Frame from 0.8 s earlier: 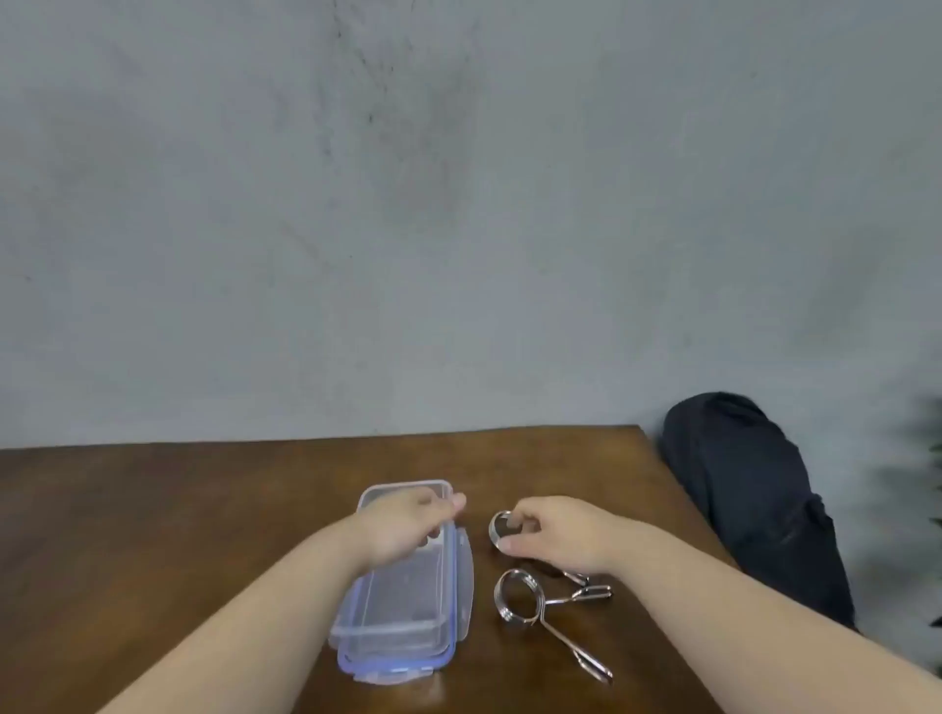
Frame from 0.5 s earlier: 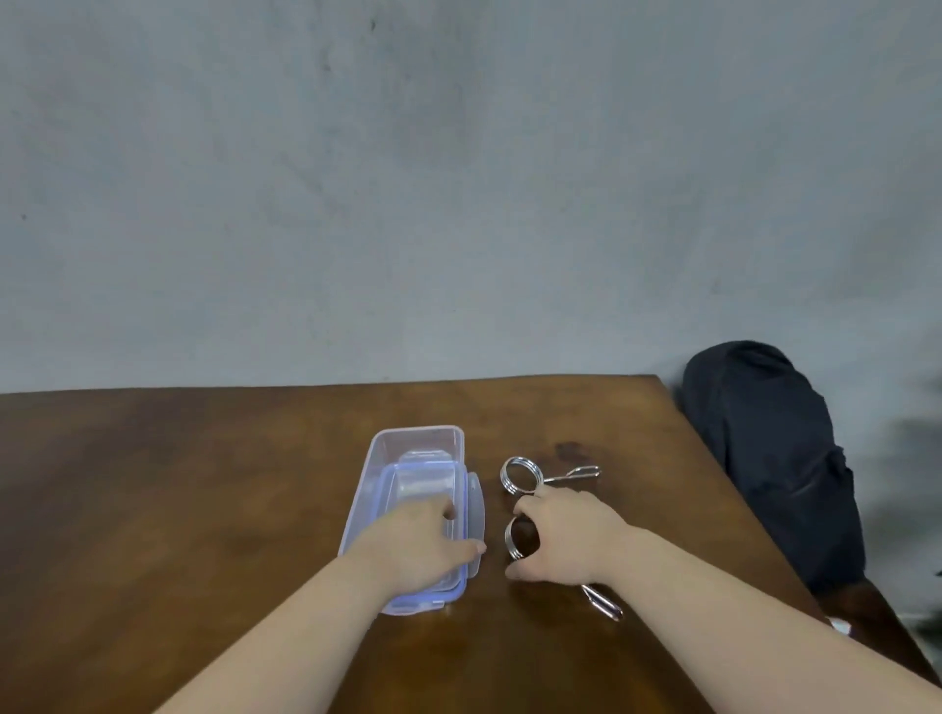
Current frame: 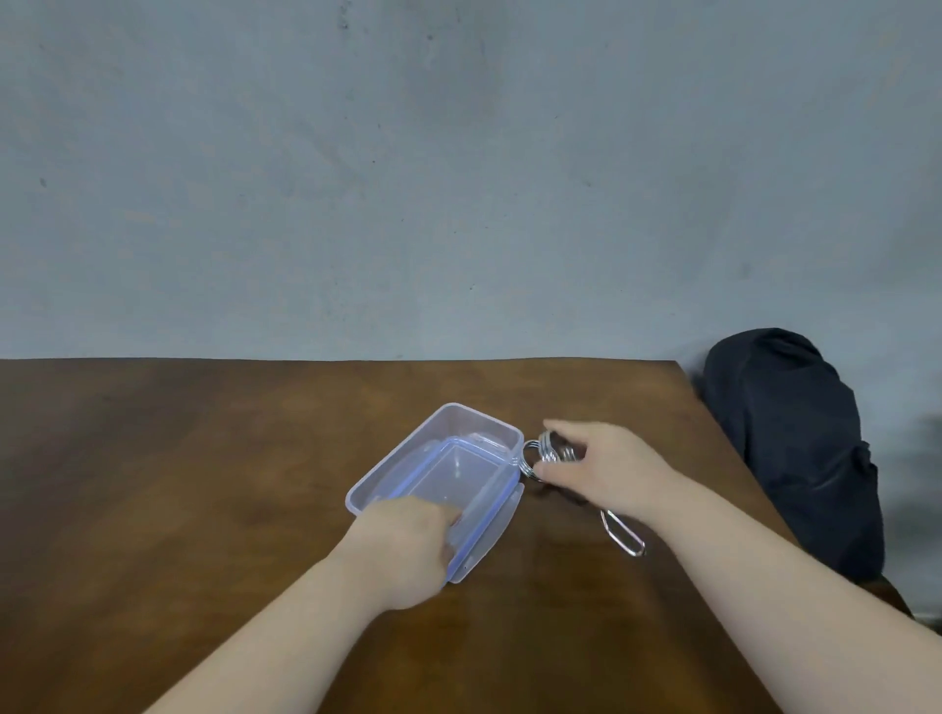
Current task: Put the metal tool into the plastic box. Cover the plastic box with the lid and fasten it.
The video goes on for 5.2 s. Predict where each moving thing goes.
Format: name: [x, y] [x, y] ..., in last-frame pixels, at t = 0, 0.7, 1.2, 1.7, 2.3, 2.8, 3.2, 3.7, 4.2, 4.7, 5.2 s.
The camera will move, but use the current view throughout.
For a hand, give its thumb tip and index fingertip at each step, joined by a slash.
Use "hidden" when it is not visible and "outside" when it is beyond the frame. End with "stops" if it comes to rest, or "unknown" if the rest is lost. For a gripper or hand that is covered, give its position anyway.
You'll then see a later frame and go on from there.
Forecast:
clear plastic box: [436, 478] [479, 503] [475, 499] [487, 493] [486, 491] [516, 493] [510, 498] [514, 495] [520, 441] [530, 459] [529, 469]
clear lid with blue rim: [449, 505] [484, 523] [472, 530] [487, 512] [487, 510] [518, 513] [510, 522] [515, 519] [517, 522] [525, 570] [520, 458]
metal spring clamp: [586, 478] [485, 478] [429, 511] [459, 482] [459, 482] [459, 482] [459, 482] [459, 482] [482, 443] [497, 462] [503, 470]
metal spring clamp: [553, 464] [553, 464] [553, 464] [553, 464] [604, 472] [562, 385] [496, 476] [510, 483] [525, 440] [533, 458] [534, 464]
left hand: [443, 536]/[443, 538] [438, 561]/[435, 518] [438, 574]/[431, 486] [439, 560]/[436, 475] [443, 558]/[442, 475] [467, 553]/[470, 465] [469, 553]/[445, 445] [468, 553]/[457, 454] [480, 573]/[485, 504] [434, 486]/[445, 497] [436, 387]/[453, 402]
right hand: [534, 466]/[539, 429] [448, 498]/[455, 461] [425, 540]/[416, 516] [601, 434]/[556, 411] [607, 532]/[566, 478] [519, 408]/[532, 369] [471, 509]/[494, 485] [481, 507]/[518, 512] [517, 474]/[543, 482] [533, 488]/[555, 498] [603, 385]/[590, 428]

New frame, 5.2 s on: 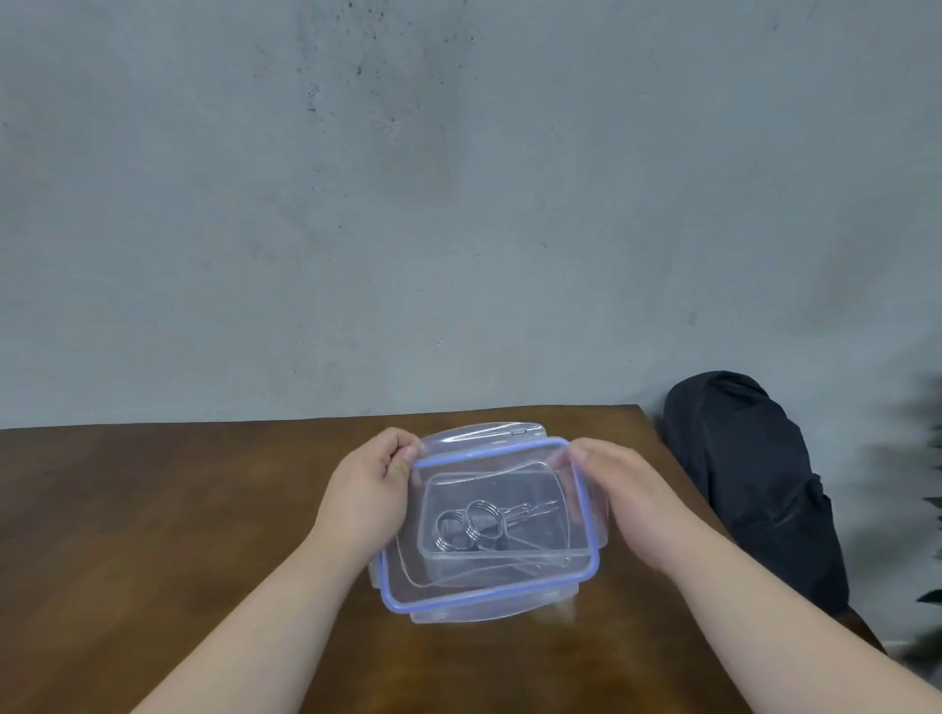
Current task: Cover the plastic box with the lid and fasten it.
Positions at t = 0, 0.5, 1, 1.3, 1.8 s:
clear lid with blue rim: [489, 523] [501, 506] [503, 513] stops
left hand: [404, 449]/[421, 464] [427, 486]/[417, 473] [428, 486]/[433, 485] [425, 491]/[435, 477] [449, 494]/[444, 463]
right hand: [567, 441]/[557, 484] [567, 455]/[577, 478] [572, 471]/[577, 484] [568, 469]/[569, 478] [559, 482]/[543, 455]

